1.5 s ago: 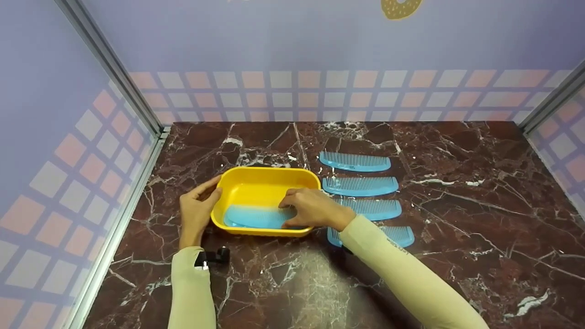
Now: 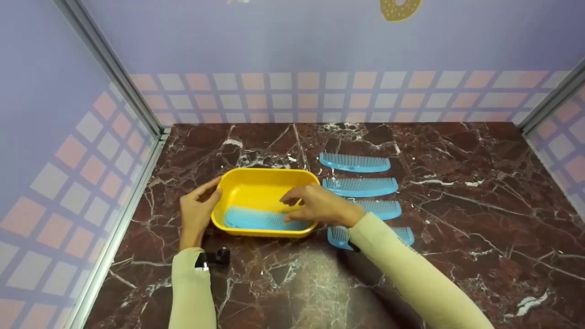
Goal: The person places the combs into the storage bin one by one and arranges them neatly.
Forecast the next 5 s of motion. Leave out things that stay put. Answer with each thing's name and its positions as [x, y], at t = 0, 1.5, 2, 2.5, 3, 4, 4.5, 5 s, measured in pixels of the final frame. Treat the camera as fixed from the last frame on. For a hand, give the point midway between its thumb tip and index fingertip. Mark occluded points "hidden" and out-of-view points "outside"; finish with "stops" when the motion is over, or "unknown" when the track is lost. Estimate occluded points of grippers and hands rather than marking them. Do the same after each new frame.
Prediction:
translucent blue comb: [370, 238] [370, 238] [370, 238] [370, 239] [371, 239] [370, 226] [362, 198] [336, 196]
right hand: [280, 207] [358, 209] [377, 220] [380, 233] [381, 238] [383, 223] [374, 201] [348, 198]

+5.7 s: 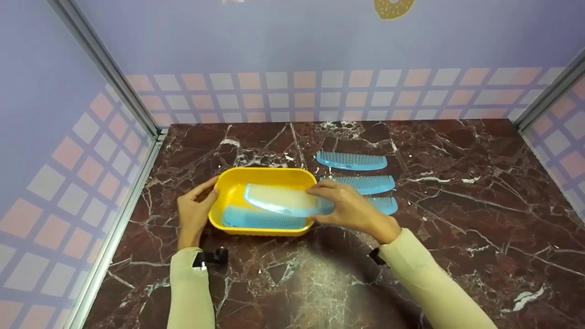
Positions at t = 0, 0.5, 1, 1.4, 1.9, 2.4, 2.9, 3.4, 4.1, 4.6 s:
translucent blue comb: [289, 201] [268, 207] [267, 212] [266, 215] stops
right hand: [305, 202] [283, 206] [278, 209] [278, 212] [277, 214] [277, 215] [276, 215] [275, 213] [297, 190] [327, 191]

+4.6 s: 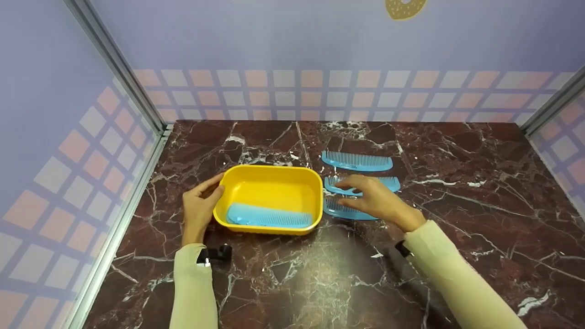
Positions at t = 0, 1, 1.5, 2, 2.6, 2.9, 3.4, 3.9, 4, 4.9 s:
translucent blue comb: [358, 210] [362, 208] [362, 209] [363, 204] [356, 178] [336, 174] [303, 177] [281, 189] [280, 192] [274, 196]
right hand: [333, 191] [373, 205] [378, 210] [379, 204] [369, 181] [351, 177] [319, 179] [296, 188] [294, 189] [287, 196]

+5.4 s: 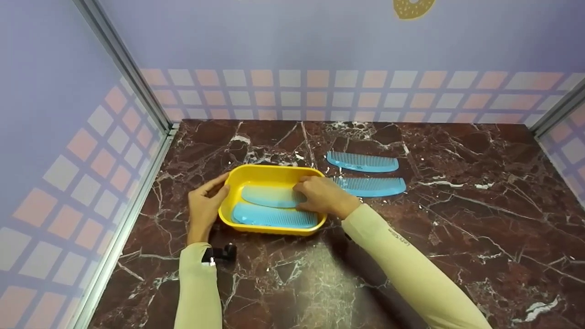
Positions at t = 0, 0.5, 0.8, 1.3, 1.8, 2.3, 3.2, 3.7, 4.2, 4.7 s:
translucent blue comb: [367, 186] [367, 186] [367, 186] [367, 186] [367, 186] [368, 190] [369, 195] [371, 191] [365, 176] [333, 176]
right hand: [293, 199] [291, 194] [290, 187] [320, 178] [358, 179] [378, 185] [385, 194] [385, 191] [380, 179] [352, 176]

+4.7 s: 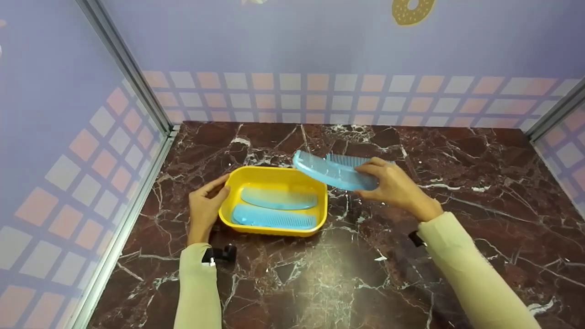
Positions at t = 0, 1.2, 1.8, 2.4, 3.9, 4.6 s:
translucent blue comb: [335, 174] [281, 188] [279, 195] stops
right hand: [351, 178] [299, 188] [293, 193] [293, 196] [296, 199] [301, 181]

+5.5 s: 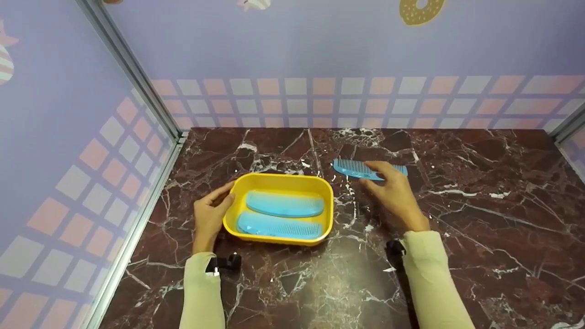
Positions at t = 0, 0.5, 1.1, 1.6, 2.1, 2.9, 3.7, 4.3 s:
translucent blue comb: [368, 170] [369, 170] [370, 170] [371, 175] [370, 179] [373, 179] [369, 173] [357, 162]
right hand: [359, 169] [379, 169] [382, 172] [387, 176] [382, 182] [385, 185] [382, 181] [371, 173]

